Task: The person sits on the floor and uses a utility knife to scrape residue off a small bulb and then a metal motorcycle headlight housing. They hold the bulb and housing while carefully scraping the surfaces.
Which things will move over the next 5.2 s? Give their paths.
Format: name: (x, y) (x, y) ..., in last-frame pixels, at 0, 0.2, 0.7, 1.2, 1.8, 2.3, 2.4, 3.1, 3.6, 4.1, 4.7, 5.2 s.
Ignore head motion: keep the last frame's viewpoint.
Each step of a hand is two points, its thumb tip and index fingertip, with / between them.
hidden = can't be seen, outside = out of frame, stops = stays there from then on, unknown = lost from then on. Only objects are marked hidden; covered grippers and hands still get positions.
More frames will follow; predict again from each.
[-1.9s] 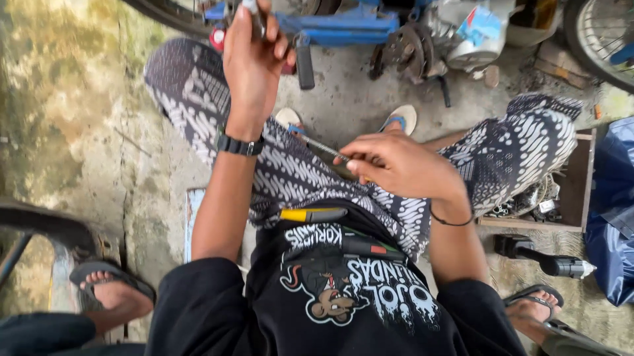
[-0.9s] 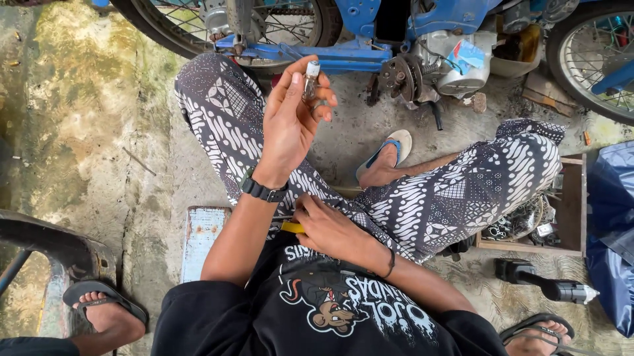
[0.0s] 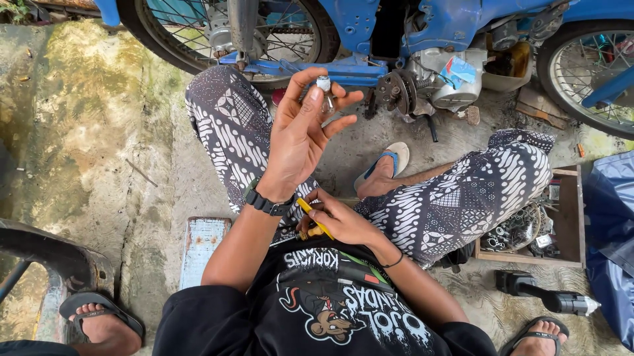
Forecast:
small glass bulb with metal base: (326, 97) (330, 100) (331, 102) (333, 102) (362, 116) (377, 126) (384, 128) (387, 140) (393, 141) (392, 138) (389, 146) (392, 156)
yellow and black utility knife: (315, 218) (317, 218) (319, 213) (341, 197) (423, 137) (455, 142) (466, 144) (472, 152) (476, 156) (470, 151) (476, 158) (479, 163)
left hand: (317, 96)/(326, 75) (324, 98)/(327, 80) (326, 91)/(321, 88) (319, 84)/(320, 97) (340, 103)/(327, 126) (355, 112)/(341, 133) (363, 116)/(346, 136) (373, 141)/(344, 149) (387, 149)/(349, 153) (389, 151)/(350, 155) (392, 162)/(352, 165) (395, 173)/(356, 182)
right hand: (309, 209)/(304, 210) (311, 206)/(304, 208) (316, 202)/(302, 201) (343, 186)/(328, 178) (364, 133)/(376, 90) (387, 129)/(379, 103) (393, 131)/(383, 105) (404, 136)/(378, 120) (407, 139)/(380, 122) (401, 137)/(379, 116) (401, 139)/(383, 121) (398, 144)/(384, 131)

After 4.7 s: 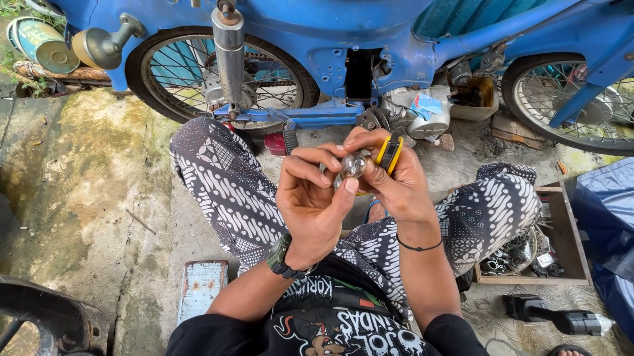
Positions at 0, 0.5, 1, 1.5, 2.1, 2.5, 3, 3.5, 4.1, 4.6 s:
small glass bulb with metal base: (353, 166) (356, 174) (362, 179) (363, 182) (357, 180) (358, 180) (360, 182) (361, 180) (356, 174) (335, 149)
yellow and black utility knife: (389, 155) (391, 157) (392, 159) (395, 160) (397, 168) (397, 166) (396, 165) (399, 162) (395, 159) (376, 153)
left hand: (354, 178)/(321, 184) (357, 187)/(325, 197) (365, 192)/(337, 213) (365, 193)/(345, 219) (360, 189)/(342, 213) (362, 191)/(340, 202) (366, 194)/(340, 197) (368, 193)/(345, 188) (363, 185)/(342, 172) (327, 151)/(348, 137)
right hand: (364, 160)/(348, 147) (361, 164)/(350, 155) (367, 168)/(353, 161) (372, 166)/(358, 163) (374, 174)/(356, 160) (374, 171)/(360, 160) (376, 174)/(362, 165) (383, 170)/(369, 169) (376, 165)/(370, 169) (367, 150)/(353, 167)

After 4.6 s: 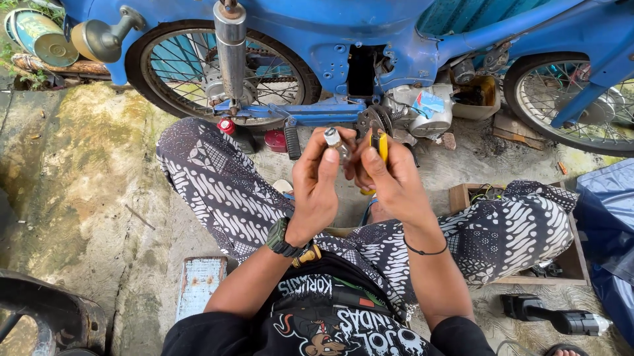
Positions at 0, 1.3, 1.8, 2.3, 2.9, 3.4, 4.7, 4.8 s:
small glass bulb with metal base: (338, 145) (325, 126) (337, 138) (334, 151) (339, 151) (336, 160) (335, 171) (335, 171)
yellow and black utility knife: (379, 149) (399, 124) (367, 152) (357, 159) (371, 165) (371, 178) (370, 186) (371, 184)
left hand: (330, 147)/(351, 133) (321, 131)/(341, 125) (331, 140)/(352, 139) (331, 155)/(350, 149) (335, 155)/(355, 148) (333, 162)/(353, 155) (329, 172)/(353, 154) (329, 172)/(353, 154)
right hand: (371, 146)/(356, 164) (383, 122)/(377, 99) (356, 154)/(349, 120) (356, 164)/(345, 135) (358, 170)/(363, 151) (354, 179)/(366, 176) (351, 179)/(357, 176) (351, 179)/(356, 177)

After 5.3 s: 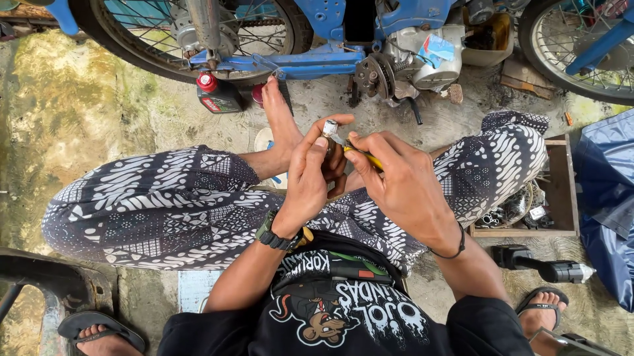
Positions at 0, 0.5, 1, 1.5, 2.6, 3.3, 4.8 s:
small glass bulb with metal base: (329, 136) (330, 138) (327, 137) (329, 140) (332, 154) stops
yellow and black utility knife: (371, 158) (373, 159) (369, 162) (370, 165) (406, 158) (400, 162) (401, 164)
left hand: (323, 139)/(349, 114) (323, 139)/(350, 118) (322, 140)/(347, 118) (324, 141)/(348, 120) (333, 159)/(348, 139) (337, 165)/(351, 145) (337, 158)/(349, 142)
right hand: (348, 152)/(354, 149) (351, 151)/(356, 149) (344, 155)/(350, 153) (349, 153)/(352, 151) (353, 147)/(361, 151) (358, 147)/(364, 157) (352, 148)/(373, 170)

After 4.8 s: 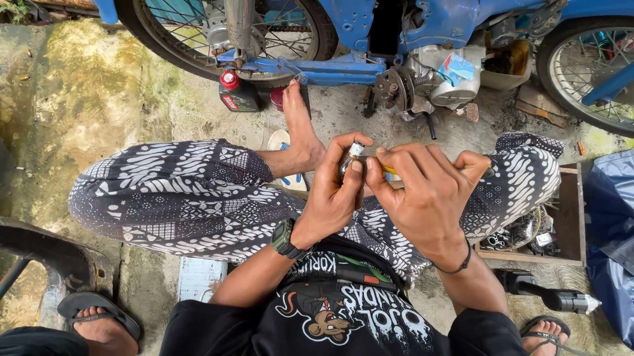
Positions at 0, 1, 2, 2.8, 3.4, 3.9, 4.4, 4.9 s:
yellow and black utility knife: (421, 170) (430, 167) (436, 165) (439, 168) (440, 167) (443, 164) stops
left hand: (358, 159)/(370, 145) (361, 163)/(371, 149) (364, 164)/(372, 145) (370, 167)/(377, 146) stops

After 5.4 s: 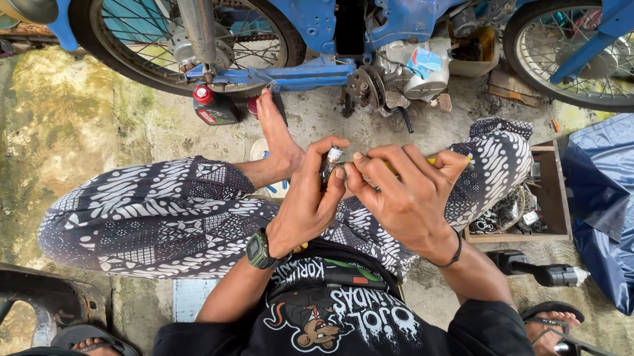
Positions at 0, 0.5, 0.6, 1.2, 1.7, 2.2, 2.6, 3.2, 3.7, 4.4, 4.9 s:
small glass bulb with metal base: (331, 163) (333, 161) (332, 162) (331, 162) (334, 158) (333, 153) (337, 154) (340, 157) (342, 156) (341, 158) (333, 145)
yellow and black utility knife: (406, 163) (410, 157) (410, 159) (412, 156) (409, 159) (407, 158) (415, 160) (421, 159) (417, 164) (418, 165) (405, 154)
left hand: (340, 167)/(345, 145) (341, 166)/(349, 144) (341, 166)/(348, 145) (341, 167)/(347, 145) (335, 162)/(342, 148) (328, 155)/(338, 155) (332, 154)/(341, 152) (336, 161)/(341, 156) (338, 162)/(342, 156) (338, 165)/(341, 157) (317, 133)/(349, 127)
right hand: (349, 153)/(367, 173) (351, 149)/(368, 170) (353, 148)/(370, 171) (350, 148)/(369, 170) (349, 153)/(369, 175) (351, 149)/(369, 173) (355, 147)/(374, 171) (361, 144)/(379, 168) (359, 150)/(376, 174) (356, 150)/(374, 174) (387, 151)/(384, 138)

